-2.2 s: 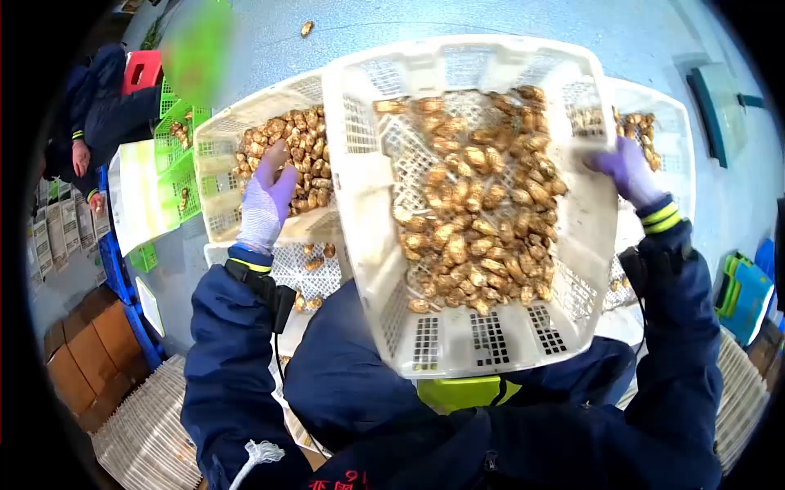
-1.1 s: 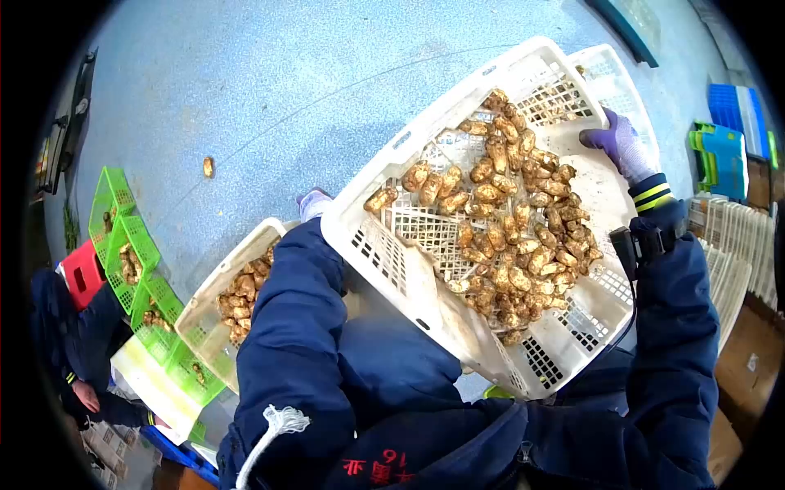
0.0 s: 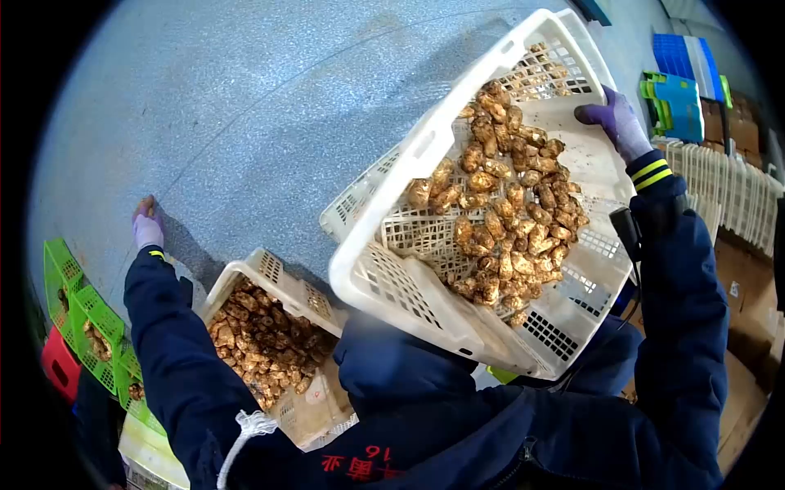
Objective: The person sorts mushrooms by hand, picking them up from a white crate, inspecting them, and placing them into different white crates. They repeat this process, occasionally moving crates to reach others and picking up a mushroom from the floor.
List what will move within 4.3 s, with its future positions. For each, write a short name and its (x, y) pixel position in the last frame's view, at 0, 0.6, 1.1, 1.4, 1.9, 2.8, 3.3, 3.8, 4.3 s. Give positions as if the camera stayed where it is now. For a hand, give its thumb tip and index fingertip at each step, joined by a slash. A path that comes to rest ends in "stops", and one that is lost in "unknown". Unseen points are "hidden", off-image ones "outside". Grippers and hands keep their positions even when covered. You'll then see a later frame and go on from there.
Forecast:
large white crate of mushrooms: (488, 206) (511, 210) (512, 241) (540, 253) (546, 250) stops
short brown mushroom: (148, 202) (604, 207) (550, 399) (614, 421) (735, 417) hidden hidden hidden hidden
handful of brown mushrooms: (139, 218) (186, 225) (425, 426) (524, 441) (682, 408) (671, 410) (676, 411) (683, 403) (641, 402)
left hand: (153, 212)/(149, 200) (229, 202)/(204, 145) (433, 423)/(388, 387) (533, 432)/(505, 416) (690, 411)/(690, 402) (676, 423)/(679, 399) (679, 438)/(687, 398) (692, 413)/(693, 396) (656, 402)/(646, 393)
right hand: (579, 109)/(581, 96) (591, 116)/(578, 93) (595, 135)/(578, 110) (603, 139)/(581, 114) (711, 321)/(715, 310) (704, 351)/(704, 357) (695, 391)/(701, 395) (688, 390)/(693, 385) (687, 365)/(679, 359)

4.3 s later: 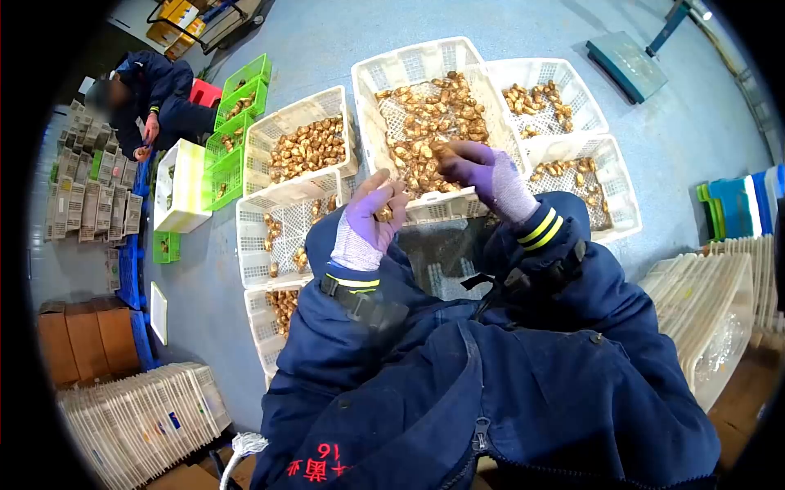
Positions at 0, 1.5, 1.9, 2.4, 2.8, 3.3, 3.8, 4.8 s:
handful of brown mushrooms: (384, 212) hidden (243, 287) (377, 113) (412, 116) (394, 128) (418, 124) hidden
left hand: (388, 188)/(389, 168) (264, 323)/(272, 325) (227, 288)/(231, 266) (363, 135)/(367, 122) (400, 111)/(405, 108) (384, 120)/(392, 121) (398, 112)/(421, 118) (409, 121)/(427, 126)
right hand: (448, 160)/(443, 155) (388, 181)/(380, 161) (347, 212)/(339, 199) (387, 128)/(395, 113) (420, 117)/(424, 119) (476, 94)/(476, 98) (461, 102)/(464, 104) (431, 103)/(422, 99)

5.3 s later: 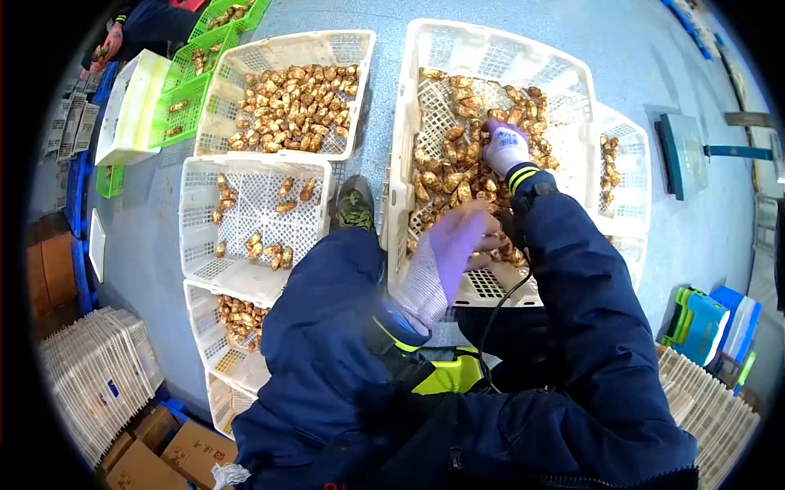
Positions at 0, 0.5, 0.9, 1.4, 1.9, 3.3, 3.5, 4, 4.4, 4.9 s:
handful of brown mushrooms: hidden (447, 187) (459, 214) (473, 249) (487, 284) (494, 307) (488, 304) (508, 319) (511, 317) (478, 251)
left hand: (477, 213)/(482, 205) (464, 203)/(443, 184) (511, 255)/(518, 257) (517, 263)/(525, 270) (503, 264)/(511, 264) (531, 294)/(525, 302) (526, 286)/(519, 296) (533, 338)/(539, 332) (529, 335)/(535, 328) (500, 259)/(496, 240)
right hand: (488, 145)/(488, 127) (481, 166)/(459, 152) (456, 84)/(446, 65) (473, 112)/(474, 100) (522, 131)/(517, 116) (493, 166)/(481, 157) (535, 121)/(527, 112) (549, 134)/(541, 132) (534, 153)/(523, 130) (530, 176)/(534, 144)

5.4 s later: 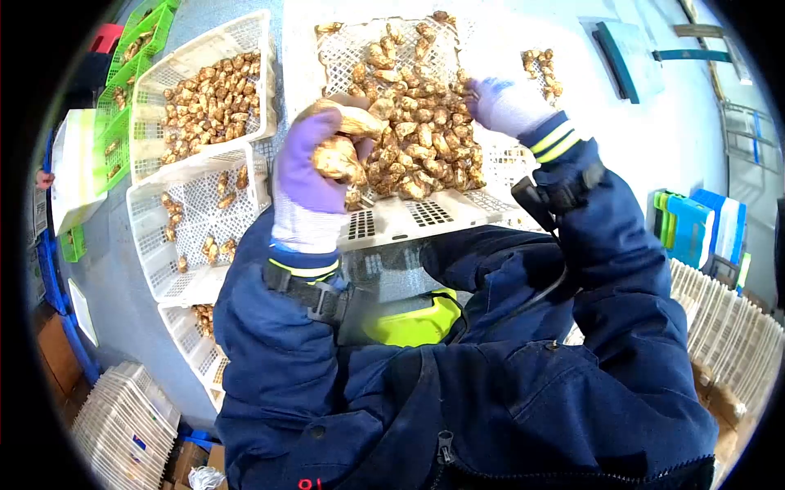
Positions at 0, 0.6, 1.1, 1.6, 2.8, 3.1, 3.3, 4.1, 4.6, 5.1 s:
handful of brown mushrooms: (341, 142) (308, 153) (368, 150) (402, 169) (408, 209) (411, 210) (405, 185) (345, 144) (383, 115) (363, 148)
thick brown mushroom: hidden hidden hidden hidden hidden hidden hidden (374, 154) (437, 110) (458, 94)
left hand: (330, 117)/(352, 106) (281, 119)/(306, 88) (290, 105)/(381, 84) (382, 121)/(417, 107) (417, 167)/(430, 157) (423, 156)/(443, 159) (384, 130)/(422, 129) (296, 115)/(347, 83) (343, 126)/(360, 94) (352, 144)/(352, 83)
right hand: (459, 111)/(459, 97) (457, 131)/(466, 124) (432, 142)/(428, 92) (463, 125)/(446, 111) (455, 121)/(437, 89) (450, 134)/(426, 110) (460, 121)/(429, 88) (356, 193)/(374, 136) (413, 136)/(419, 105) (466, 105)/(443, 83)

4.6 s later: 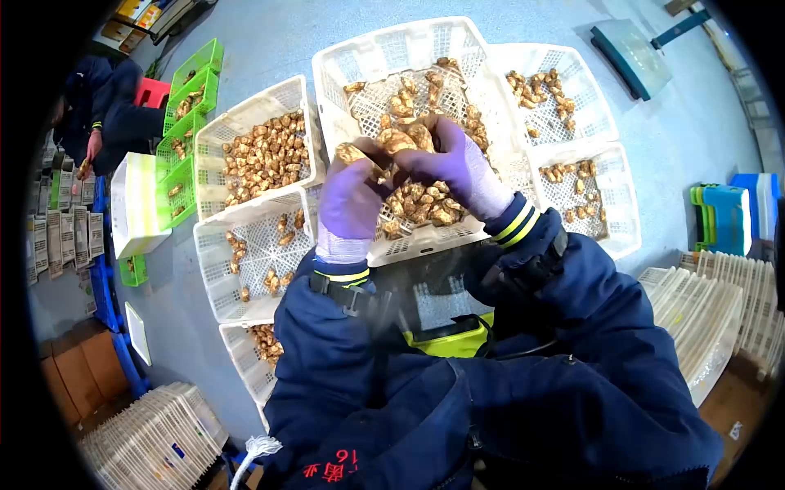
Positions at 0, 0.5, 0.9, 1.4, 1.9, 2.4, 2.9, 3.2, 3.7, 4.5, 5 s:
handful of brown mushrooms: (383, 147) (371, 170) (371, 168) (395, 189) (365, 178) (374, 184) (396, 184) (405, 173) (405, 173) (406, 171) (351, 186)
thick brown mushroom: (420, 137) (431, 123) (430, 128) (433, 118) (421, 127) (409, 124) (444, 110) (448, 128) hidden hidden (401, 119)
left hand: (356, 156)/(368, 135) (360, 165)/(360, 129) (362, 164)/(361, 130) (390, 178)/(397, 154) (353, 170)/(361, 153) (360, 176)/(372, 152) (388, 182)/(401, 153) (413, 183)/(423, 155) (416, 195)/(413, 150) (407, 174)/(410, 144) (345, 189)/(348, 142)
right hand: (401, 156)/(411, 137) (433, 128)/(423, 118) (445, 119)/(425, 114) (443, 119)/(427, 107) (436, 122)/(418, 114) (421, 135)/(407, 114) (469, 128)/(458, 122) (486, 135)/(477, 129) unknown

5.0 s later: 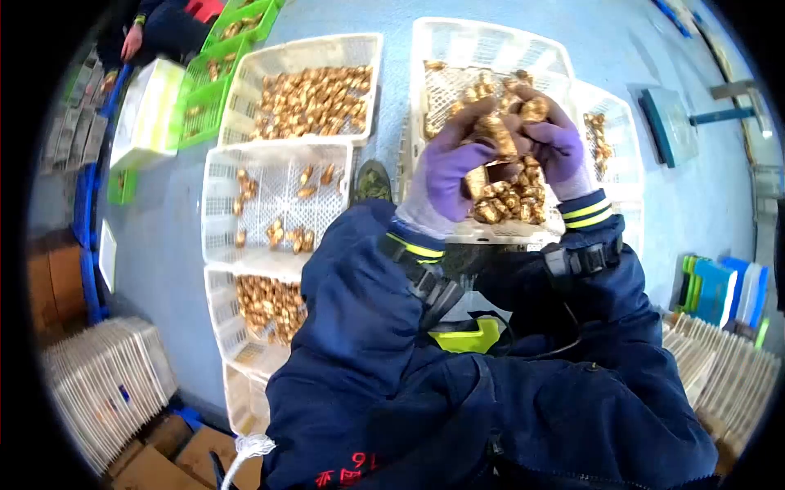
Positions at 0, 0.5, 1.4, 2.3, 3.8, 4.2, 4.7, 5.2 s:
handful of brown mushrooms: (489, 149) (488, 151) (489, 164) (510, 141) hidden hidden hidden hidden
thick brown mushroom: (532, 111) (553, 124) hidden hidden hidden hidden hidden hidden
plump brown mushroom: hidden hidden hidden hidden hidden hidden (544, 162) (532, 120)
left hand: (490, 149)/(498, 109) (487, 135)/(490, 114) (504, 141)/(503, 131) (505, 122)/(504, 113) (447, 103)/(456, 102) (440, 102)/(454, 99) (528, 163)/(529, 136) (518, 127)/(534, 159)
right hand: (539, 122)/(521, 94) (564, 135)/(544, 114) (557, 146)/(551, 117) (525, 157)/(511, 161) (516, 178)/(516, 175) (517, 191)/(517, 178) (566, 151)/(540, 145) (546, 163)/(537, 142)

